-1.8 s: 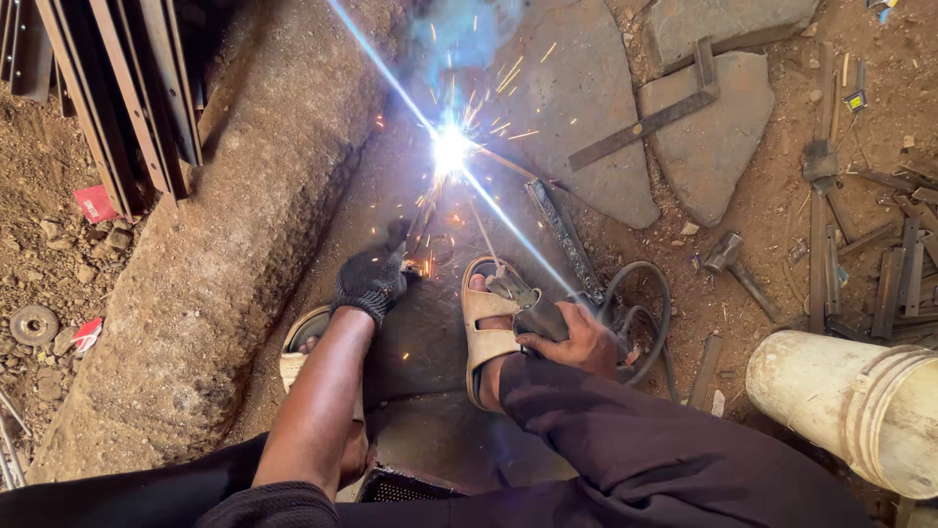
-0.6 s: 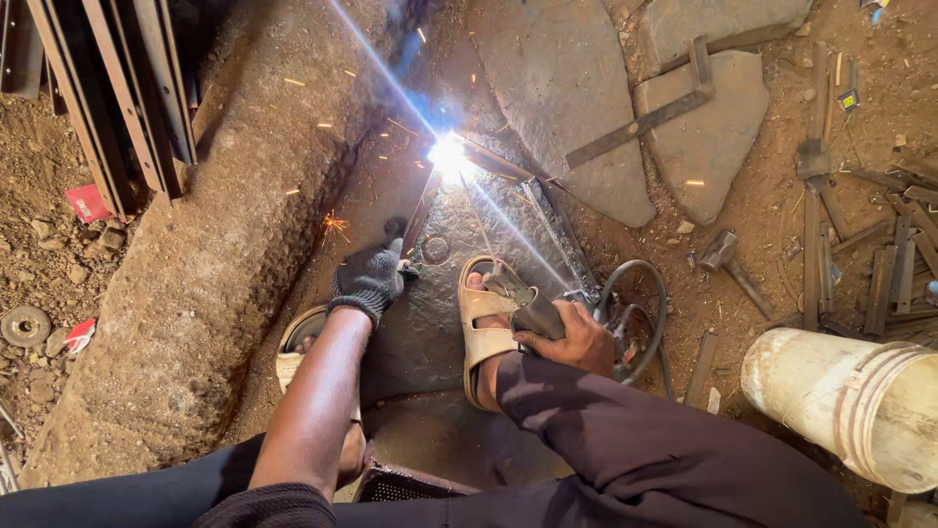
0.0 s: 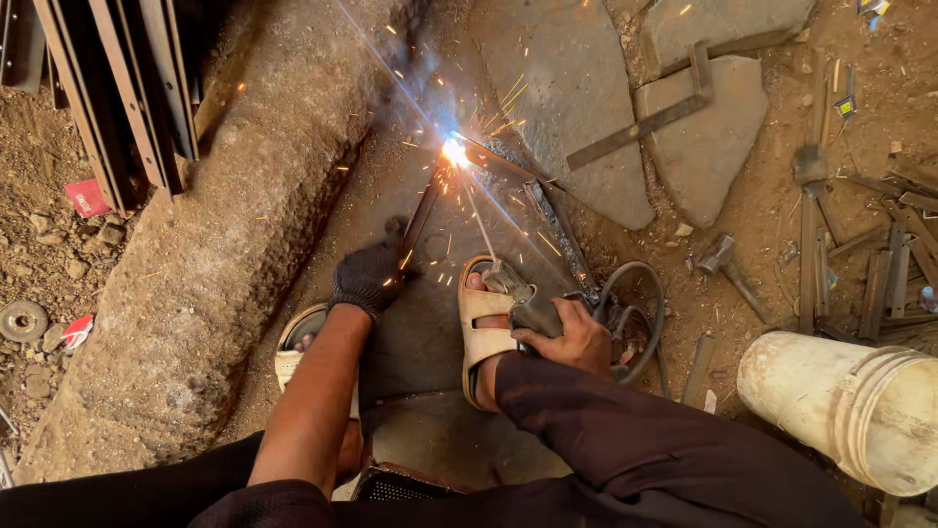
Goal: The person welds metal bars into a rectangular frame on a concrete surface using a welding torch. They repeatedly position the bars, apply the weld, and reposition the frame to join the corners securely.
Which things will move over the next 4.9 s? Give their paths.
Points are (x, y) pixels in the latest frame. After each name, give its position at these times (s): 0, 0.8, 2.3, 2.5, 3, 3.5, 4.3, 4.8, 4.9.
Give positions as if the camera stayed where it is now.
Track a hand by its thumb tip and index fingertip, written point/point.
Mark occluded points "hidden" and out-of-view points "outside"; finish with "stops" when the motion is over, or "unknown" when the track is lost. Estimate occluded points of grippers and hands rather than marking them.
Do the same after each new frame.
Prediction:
welding electrode holder with rod: (532, 308) (711, 337) (677, 271) (675, 275) (646, 313) (626, 312) (616, 305) (633, 303) (632, 306)
L-shaped angle iron piece: (435, 185) (452, 149) (455, 115) (503, 141) (530, 167) (538, 168) (540, 170) (539, 167) (538, 163)
left hand: (407, 265)/(395, 231) (424, 233)/(406, 194) (425, 206)/(422, 215) (449, 231)/(452, 235) (464, 229)/(456, 231) (471, 228)/(457, 225) stops
right hand: (516, 337)/(554, 301) (674, 347)/(730, 318) (641, 290)/(672, 272) (640, 290)/(672, 271) (614, 335)/(661, 308) (594, 331)/(640, 305) (585, 321)/(631, 299) (602, 320)/(637, 302) (601, 324)/(637, 306)

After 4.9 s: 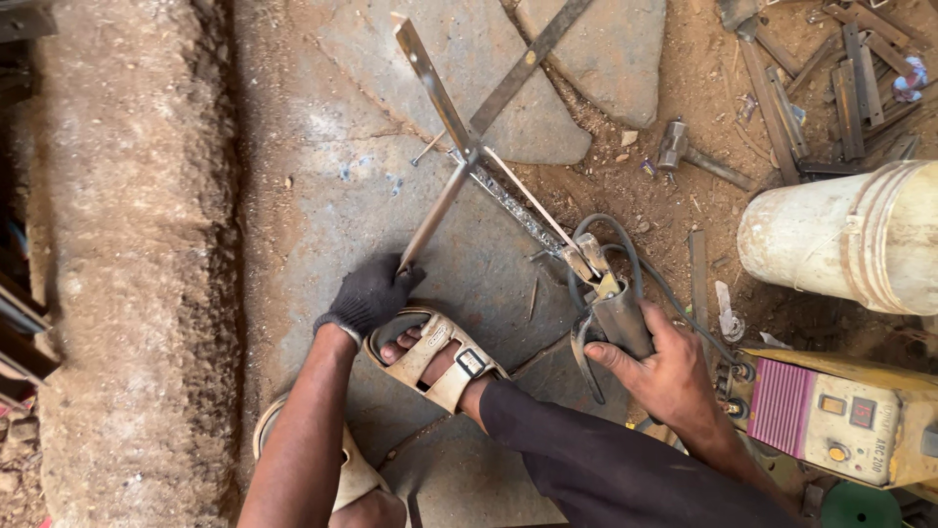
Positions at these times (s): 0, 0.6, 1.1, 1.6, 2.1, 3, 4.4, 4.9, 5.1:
welding electrode holder with rod: (617, 314) (601, 314) (594, 309) (593, 311) (591, 312) (590, 311) (591, 311) (620, 306) (629, 307)
L-shaped angle iron piece: (460, 175) (465, 184) (461, 180) (458, 182) (459, 180) (464, 182) (453, 197) (457, 170) (458, 165)
left hand: (420, 273)/(407, 271) (421, 275)/(405, 269) (419, 270)/(403, 268) (419, 272)/(407, 269) (423, 269)/(404, 273) (424, 270)/(411, 264) (424, 267)/(403, 266) (416, 260)/(397, 260) (415, 259)/(397, 254)
right hand: (592, 353)/(624, 306) (575, 349)/(604, 316) (568, 345)/(603, 297) (568, 345)/(603, 295) (567, 347)/(605, 297) (566, 347)/(600, 299) (565, 344)/(599, 299) (592, 341)/(629, 287) (597, 342)/(635, 286)

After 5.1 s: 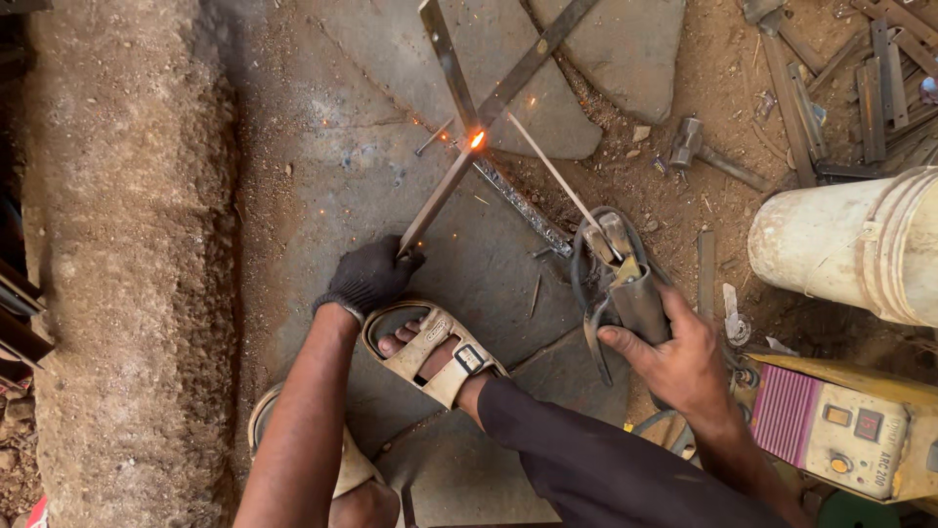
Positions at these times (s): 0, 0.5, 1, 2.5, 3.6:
welding electrode holder with rod: (636, 301) (639, 310) (630, 259) (574, 220) (546, 212)
L-shaped angle iron piece: (463, 163) (451, 153) (432, 134) outside outside
left hand: (421, 256)/(404, 251) (421, 255)/(396, 242) (405, 255)/(369, 226) outside outside
right hand: (604, 335)/(642, 279) (611, 345)/(644, 303) (612, 284)/(651, 265) (567, 245)/(594, 207) (513, 236)/(539, 203)

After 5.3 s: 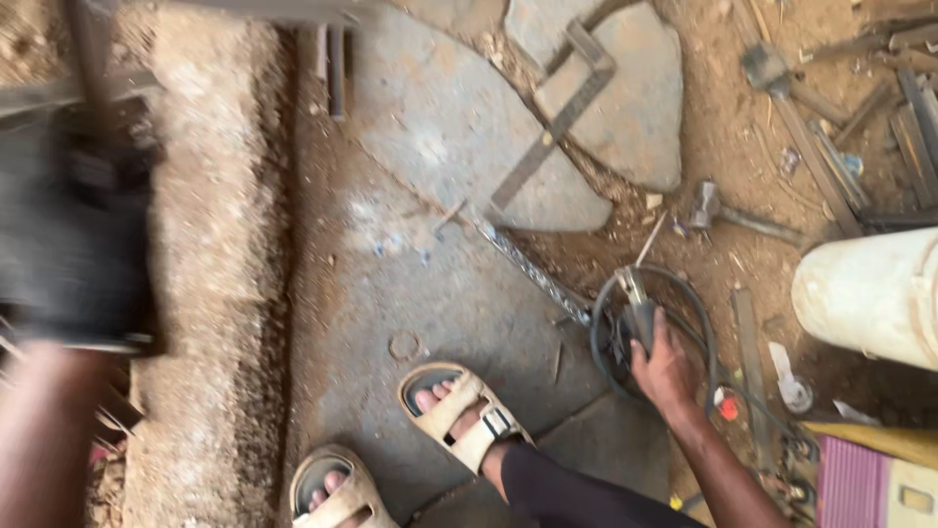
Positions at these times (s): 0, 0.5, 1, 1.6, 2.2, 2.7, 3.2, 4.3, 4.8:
welding electrode holder with rod: (640, 315) (651, 324) (662, 321) (555, 375) (545, 367) (546, 368) (546, 377) (501, 366) (507, 362)
L-shaped angle iron piece: hidden (407, 268) (407, 270) (422, 272) (419, 269) (384, 276) (385, 278) (383, 284) (383, 289)
right hand: (634, 346)/(664, 310) (645, 352)/(675, 313) (653, 345)/(696, 310) (552, 410)/(558, 342) (539, 396)/(553, 335) (542, 401)/(554, 339) (542, 410)/(550, 345) (498, 391)/(507, 338) (504, 389)/(513, 337)

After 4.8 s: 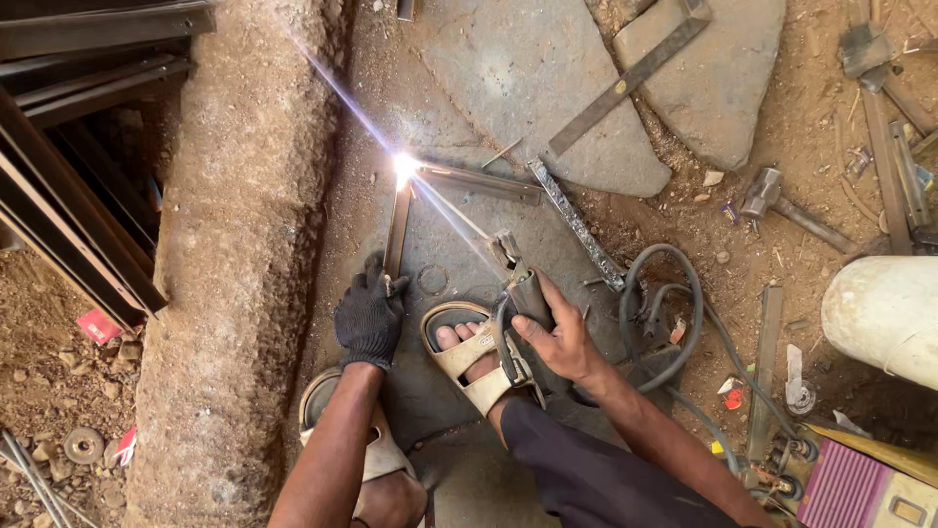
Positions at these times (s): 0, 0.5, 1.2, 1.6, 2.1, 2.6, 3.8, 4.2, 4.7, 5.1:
welding electrode holder with rod: (526, 295) (523, 298) (529, 294) (534, 295) (526, 302) (527, 303) (527, 314) (508, 317) stops
left hand: (394, 283)/(376, 252) (405, 282)/(380, 258) (408, 285)/(382, 256) stops
right hand: (520, 321)/(536, 271) (515, 319)/(529, 270) (521, 314)/(529, 266) (527, 313)/(531, 265) (520, 322)/(524, 273) (521, 322)/(525, 273) (522, 339)/(537, 283) (508, 341)/(517, 285) stops

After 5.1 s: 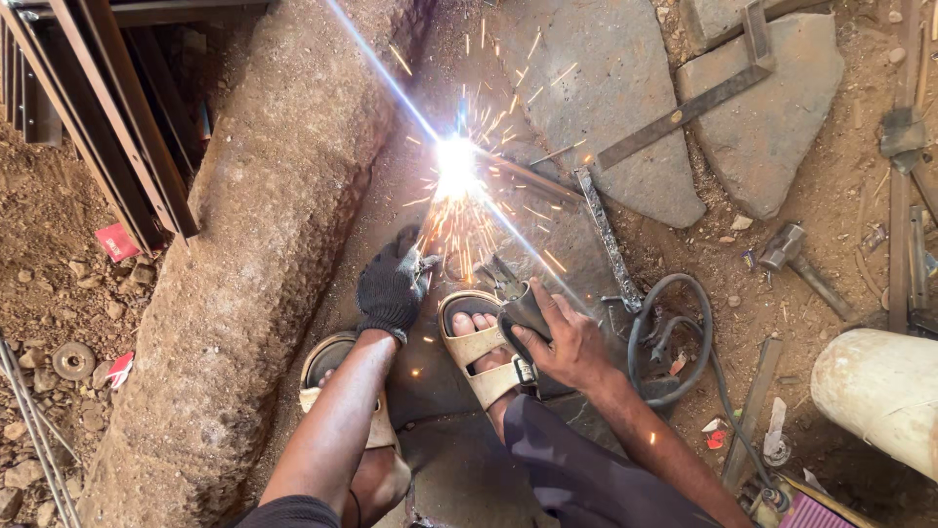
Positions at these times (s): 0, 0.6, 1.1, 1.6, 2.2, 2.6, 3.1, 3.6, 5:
welding electrode holder with rod: (520, 311) (519, 307) (516, 306) (516, 306) (517, 303) (516, 299) (519, 301) (589, 321) (676, 351)
L-shaped angle iron piece: (447, 180) (450, 181) (447, 179) (447, 178) (446, 173) (447, 179) (450, 182) (452, 163) (603, 199)
left hand: (431, 258)/(413, 227) (434, 257)/(417, 226) (432, 258)/(417, 236) (432, 256)/(414, 228) (426, 254)/(409, 227) (427, 253)/(408, 227) (430, 253)/(412, 225) (412, 247)/(402, 236) (531, 254)/(522, 266)
right hand: (517, 331)/(534, 277) (514, 330)/(532, 275) (513, 329)/(530, 274) (511, 329)/(530, 271) (512, 327)/(531, 274) (510, 324)/(530, 270) (513, 326)/(533, 270) (574, 338)/(612, 289) (654, 370)/(700, 325)

